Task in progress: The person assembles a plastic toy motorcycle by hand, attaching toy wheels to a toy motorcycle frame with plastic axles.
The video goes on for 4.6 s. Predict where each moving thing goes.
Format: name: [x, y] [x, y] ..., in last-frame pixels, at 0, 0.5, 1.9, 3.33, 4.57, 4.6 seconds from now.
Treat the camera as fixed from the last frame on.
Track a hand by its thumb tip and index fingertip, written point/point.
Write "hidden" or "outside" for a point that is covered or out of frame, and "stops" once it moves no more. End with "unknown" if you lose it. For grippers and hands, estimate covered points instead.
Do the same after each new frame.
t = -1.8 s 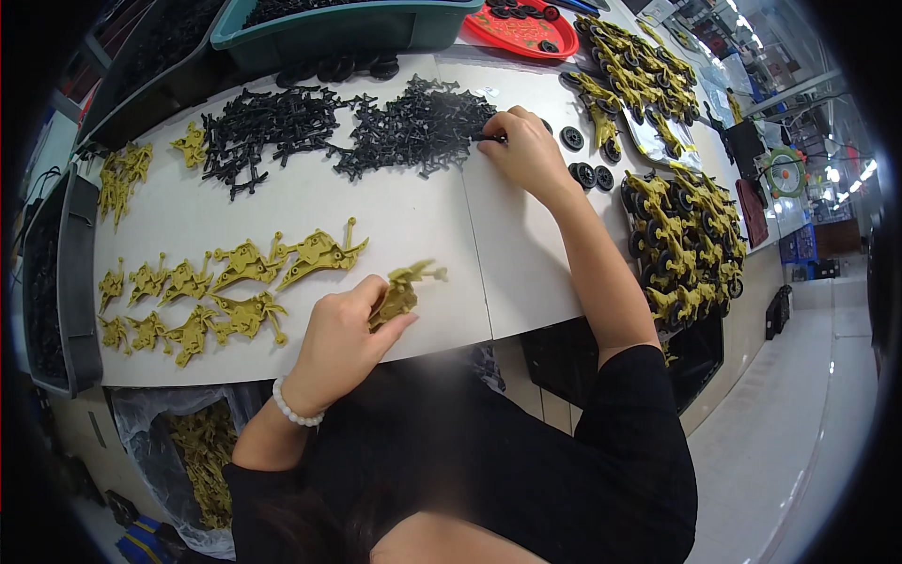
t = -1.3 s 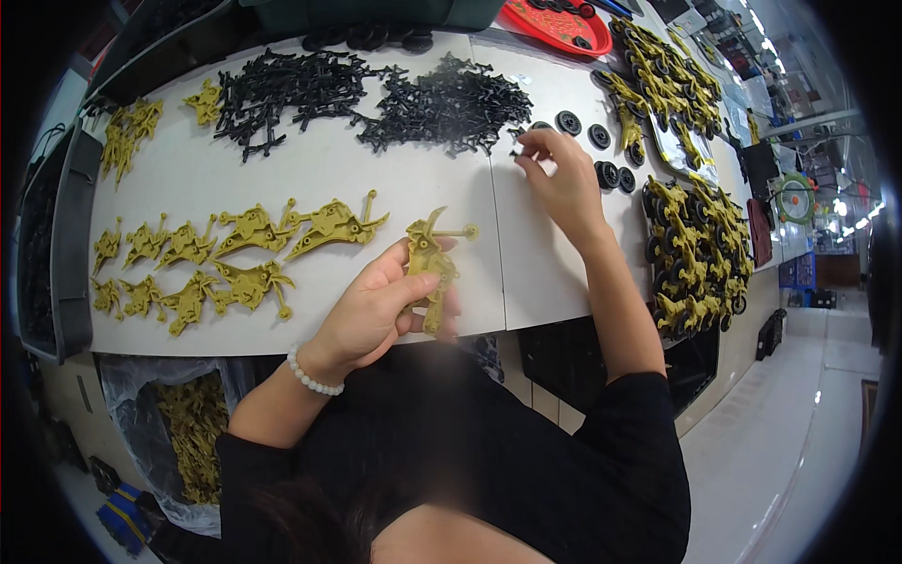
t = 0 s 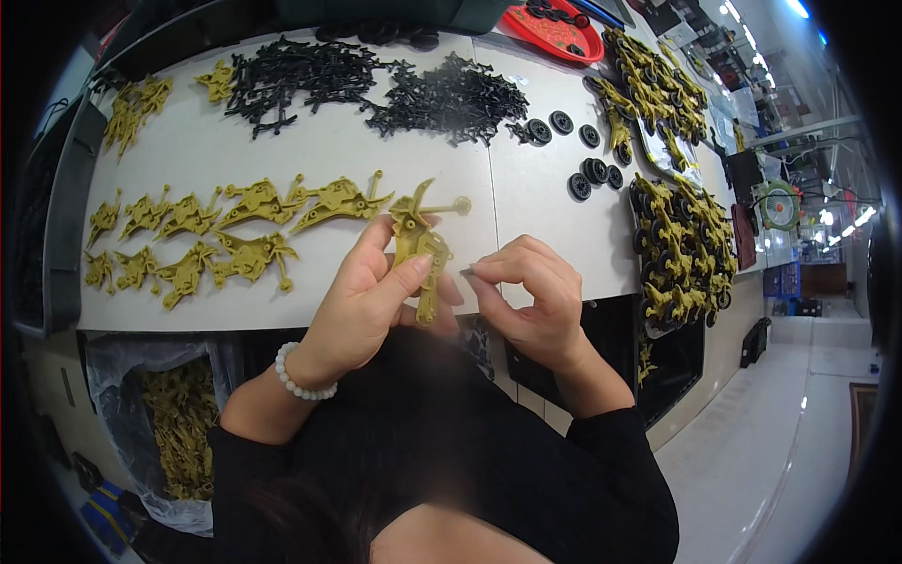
yellow motorcycle frame half: [419, 248] [382, 280] [423, 275] [450, 282] [457, 301] [457, 302]
small black kickstand: [468, 272] [416, 294] [449, 303] hidden hidden hidden
black toy handlebar: hidden hidden [434, 208] [449, 266] [472, 252] [472, 252]
left hand: [421, 254]/[431, 217] [381, 294]/[398, 254] [424, 285]/[444, 264] [453, 278]/[440, 306] [460, 298]/[471, 305] [461, 299]/[471, 306]
right hand: [476, 278]/[478, 272] [435, 302]/[430, 300] [456, 188]/[450, 177] [459, 278]/[450, 255] [472, 264]/[465, 272] [472, 264]/[464, 272]

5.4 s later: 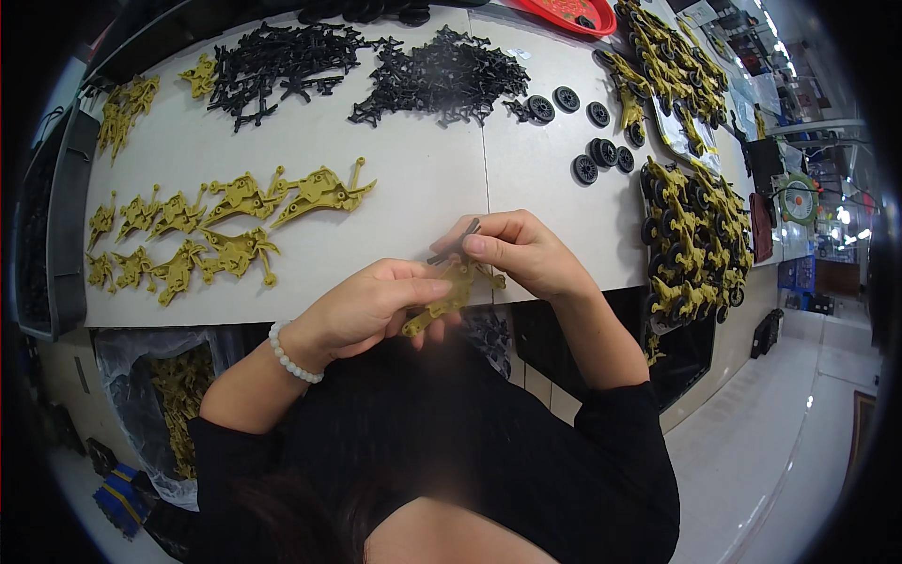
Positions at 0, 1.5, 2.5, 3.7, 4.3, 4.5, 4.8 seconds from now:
yellow motorcycle frame half: [445, 293] [431, 248] [432, 241] [358, 280] [395, 273] [400, 274] [403, 270]
yellow motorcycle frame half: [323, 192] [323, 192] [323, 192] [404, 230] [399, 287] [404, 277] [406, 270]
small black kickstand: hidden [466, 274] hidden [400, 293] [429, 296] [440, 297] [442, 294]
black toy handlebar: [455, 243] [428, 195] [428, 187] [345, 220] [398, 219] [395, 228] [396, 228]
black spoked toy wheel: [585, 169] [557, 168] [487, 218] hidden hidden [456, 248] [453, 248]
black spoked toy wheel: [605, 152] [562, 167] hidden [356, 326] hidden hidden hidden
left hand: [441, 284]/[459, 299] [408, 219]/[457, 243] [407, 204]/[463, 224] [329, 246]/[393, 258] [372, 238]/[431, 262] [420, 299]/[432, 275] [421, 298]/[432, 271]
right hand: [458, 247]/[442, 255] [560, 193]/[562, 139] [451, 328]/[423, 282] [459, 186]/[443, 191] [422, 262]/[422, 251] [429, 261]/[427, 232] [438, 274]/[427, 226]

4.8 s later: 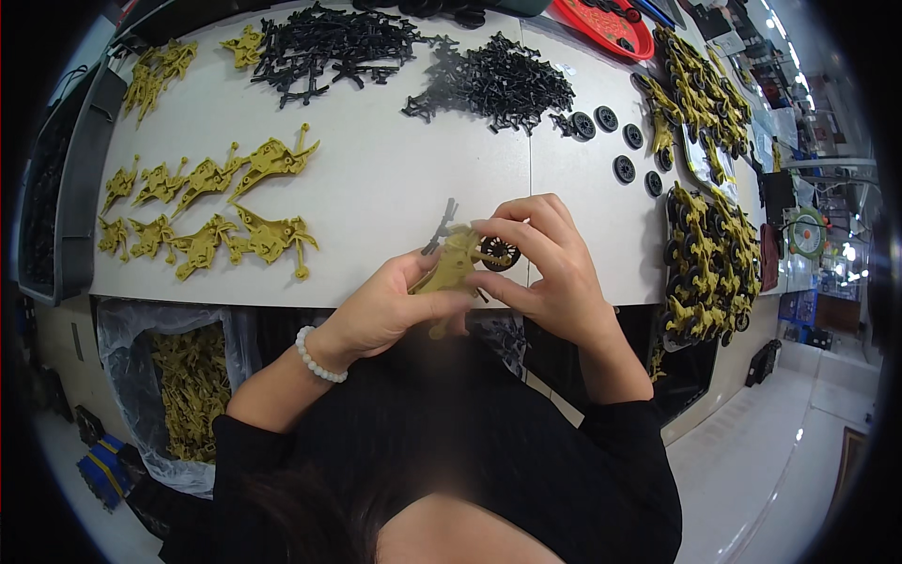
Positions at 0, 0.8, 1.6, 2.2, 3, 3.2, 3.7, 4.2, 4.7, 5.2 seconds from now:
yellow motorcycle frame half: [445, 268] [453, 278] [464, 284] [464, 288] [472, 287] [469, 288] [469, 280] [457, 247] [449, 245] [453, 236]
yellow motorcycle frame half: [455, 268] [459, 281] [467, 290] [467, 294] [473, 293] [470, 295] [471, 288] [455, 251] [450, 248] [454, 240]
small black kickstand: [482, 295] hidden hidden hidden hidden hidden hidden [485, 287] [488, 275] [491, 263]
black toy handlebar: [443, 226] [450, 241] [463, 251] [483, 247] [491, 262] [476, 264] [483, 261] [439, 213] [407, 217] [419, 209]
black spoked toy wheel: [498, 251] [505, 266] [515, 266] [522, 272] [535, 280] [526, 280] [536, 273] [513, 242] [504, 234] [505, 224]
left hand: [463, 297]/[473, 271] [461, 308]/[477, 294] [473, 324]/[483, 304] [458, 321]/[465, 296] [461, 315]/[468, 289] [457, 315]/[463, 291] [479, 298]/[477, 278] [458, 269]/[466, 263] [445, 262]/[452, 252] [448, 251]/[457, 237]
right hand: [480, 275]/[479, 227] [493, 278]/[488, 249] [469, 288]/[482, 259] [485, 266]/[491, 258] [493, 285]/[488, 267] [483, 283]/[479, 266] [487, 288]/[489, 261] [504, 271]/[490, 229] [464, 282]/[479, 253] [492, 283]/[500, 210]

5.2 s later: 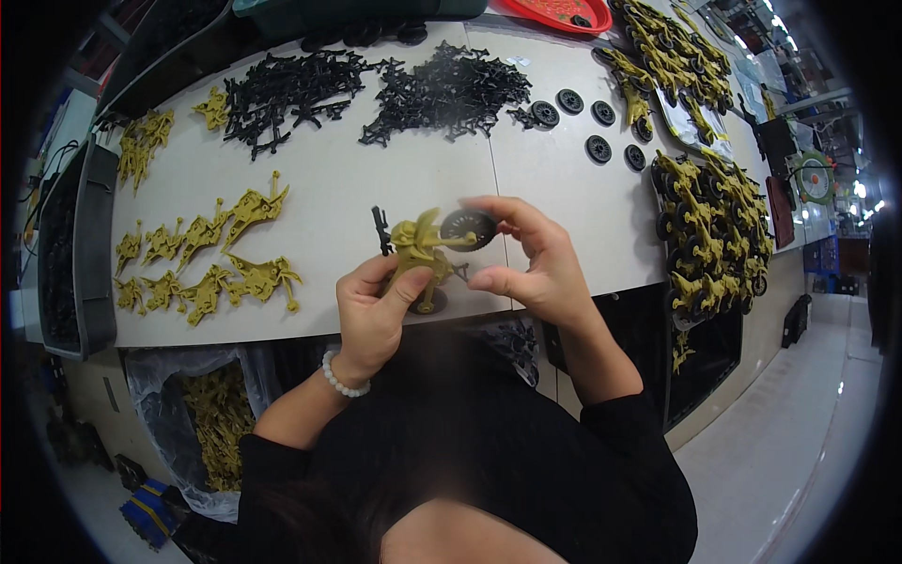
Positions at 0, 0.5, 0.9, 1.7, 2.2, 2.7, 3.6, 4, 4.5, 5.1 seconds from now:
yellow motorcycle frame half: [419, 251] [488, 260] [710, 167] hidden hidden hidden hidden hidden hidden hidden
yellow motorcycle frame half: [416, 255] [487, 265] [708, 170] hidden hidden hidden hidden hidden hidden hidden
yellow motorcycle frame half: [262, 279] [262, 279] [262, 279] [277, 266] [379, 259] [414, 256] [410, 247] [400, 259] [391, 265] [389, 268]
small black kickstand: [459, 271] [510, 292] hidden hidden hidden hidden hidden hidden hidden hidden
black toy handlebar: [382, 231] [472, 237] hidden hidden hidden hidden hidden hidden hidden hidden
black spoked toy wheel: [468, 230] [538, 257] hidden hidden hidden hidden hidden hidden hidden hidden
small black kickstand: hidden hidden hidden hidden [487, 128] [459, 255] [443, 253] [435, 261] [423, 267] [422, 267]
left hand: [417, 266]/[426, 251] [483, 285]/[483, 266] [489, 281]/[490, 237] [278, 296]/[268, 249] [385, 294]/[363, 270] [413, 244]/[435, 234] [409, 237]/[424, 228] [376, 245]/[413, 237] [368, 249]/[406, 240] [371, 248]/[407, 241]
right hand: [459, 290]/[461, 217] [514, 276]/[513, 226] [725, 177]/[729, 168] [550, 181]/[555, 165] [491, 130]/[501, 121] [470, 258]/[463, 244] [468, 247]/[452, 222] [402, 58]/[404, 48] [364, 90]/[365, 76] [359, 92]/[359, 81]

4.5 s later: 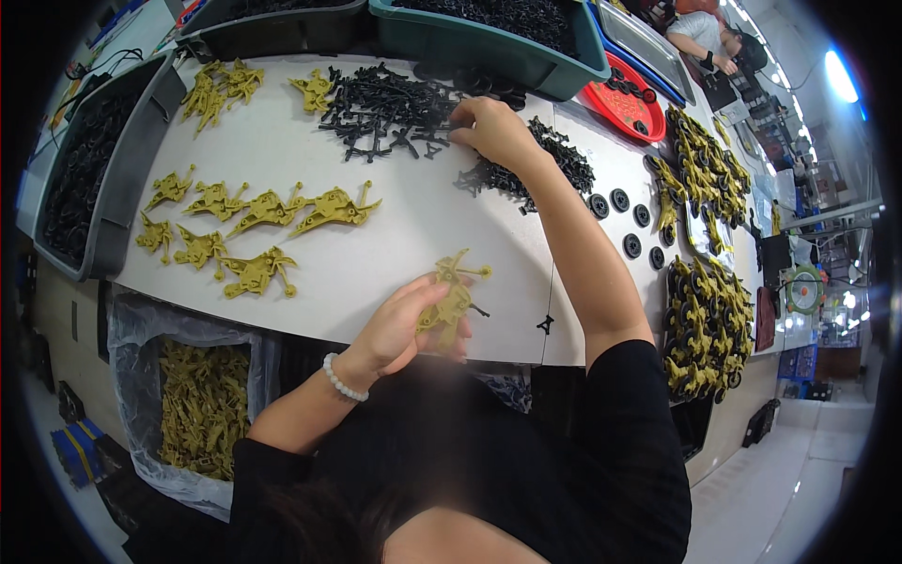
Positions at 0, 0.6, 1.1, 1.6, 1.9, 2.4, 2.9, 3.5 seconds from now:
yellow motorcycle frame half: [450, 302] [447, 305] [441, 310] [482, 339] [482, 337] [481, 340] [492, 322] [490, 308]
small black kickstand: [479, 310] [479, 310] [476, 314] hidden hidden hidden [505, 344] [509, 325]
black toy handlebar: hidden [448, 133] [464, 179] [485, 297] [496, 305] [478, 315] [481, 281] [475, 268]
black spoked toy wheel: [631, 245] [631, 245] [631, 245] [631, 245] [631, 245] [631, 245] [633, 242] [624, 197]
left hand: [438, 282]/[467, 283] [442, 282]/[468, 284] [430, 278]/[469, 289] [486, 311]/[503, 336] [484, 295]/[505, 336] [474, 287]/[486, 344] [464, 259]/[511, 319] [460, 249]/[511, 300]
right hand: [457, 135]/[459, 122] [456, 136]/[456, 125] [475, 185]/[479, 178] [506, 289]/[496, 282] [503, 296]/[492, 289] [490, 319]/[484, 301] [621, 245]/[636, 225] [620, 200]/[622, 182]

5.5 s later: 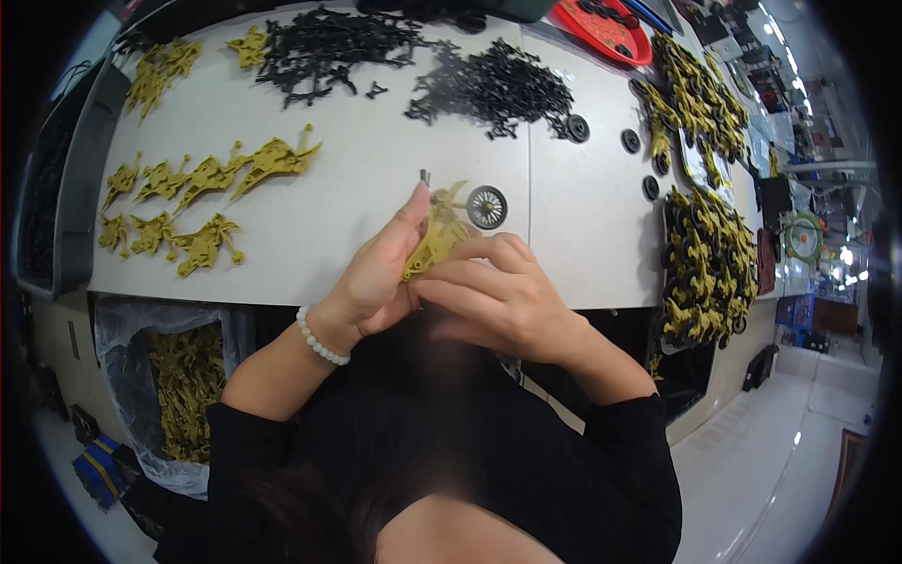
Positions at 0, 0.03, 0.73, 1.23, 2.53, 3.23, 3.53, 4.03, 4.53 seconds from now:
yellow motorcycle frame half: [441, 234] [437, 233] [361, 270] [416, 277] [426, 265] [425, 265] [425, 267] [435, 265] [435, 271]
yellow motorcycle frame half: [276, 159] [276, 159] [306, 129] [428, 291] [432, 265] [431, 266] [433, 268] [439, 264] [439, 273]
small black kickstand: hidden hidden [401, 274] hidden [462, 293] [463, 288] [462, 289] stops
black toy handlebar: [424, 183] [422, 182] [338, 218] [415, 219] [421, 226] [424, 209] [422, 218] [427, 228] [432, 234]
black spoked toy wheel: [486, 207] [483, 206] [382, 230] [460, 246] [474, 244] [468, 242] [468, 243] [475, 248] [479, 246]
black spoked toy wheel: hidden hidden [362, 320] hidden hidden [404, 318] [404, 318] [414, 323] hidden
left hand: [409, 187]/[479, 221] [409, 186]/[477, 218] [315, 224]/[399, 252] [387, 207]/[472, 243] [436, 283]/[454, 288] [415, 221]/[462, 265] [425, 232]/[462, 269] [446, 291]/[459, 290] [461, 312]/[464, 288]
right hand: [449, 326]/[424, 282] [449, 326]/[425, 280] [335, 117]/[320, 105] [450, 269]/[430, 248] [464, 254]/[443, 219] [472, 236]/[456, 207] [473, 238]/[457, 210] [462, 241]/[459, 202] [446, 259]/[447, 245]

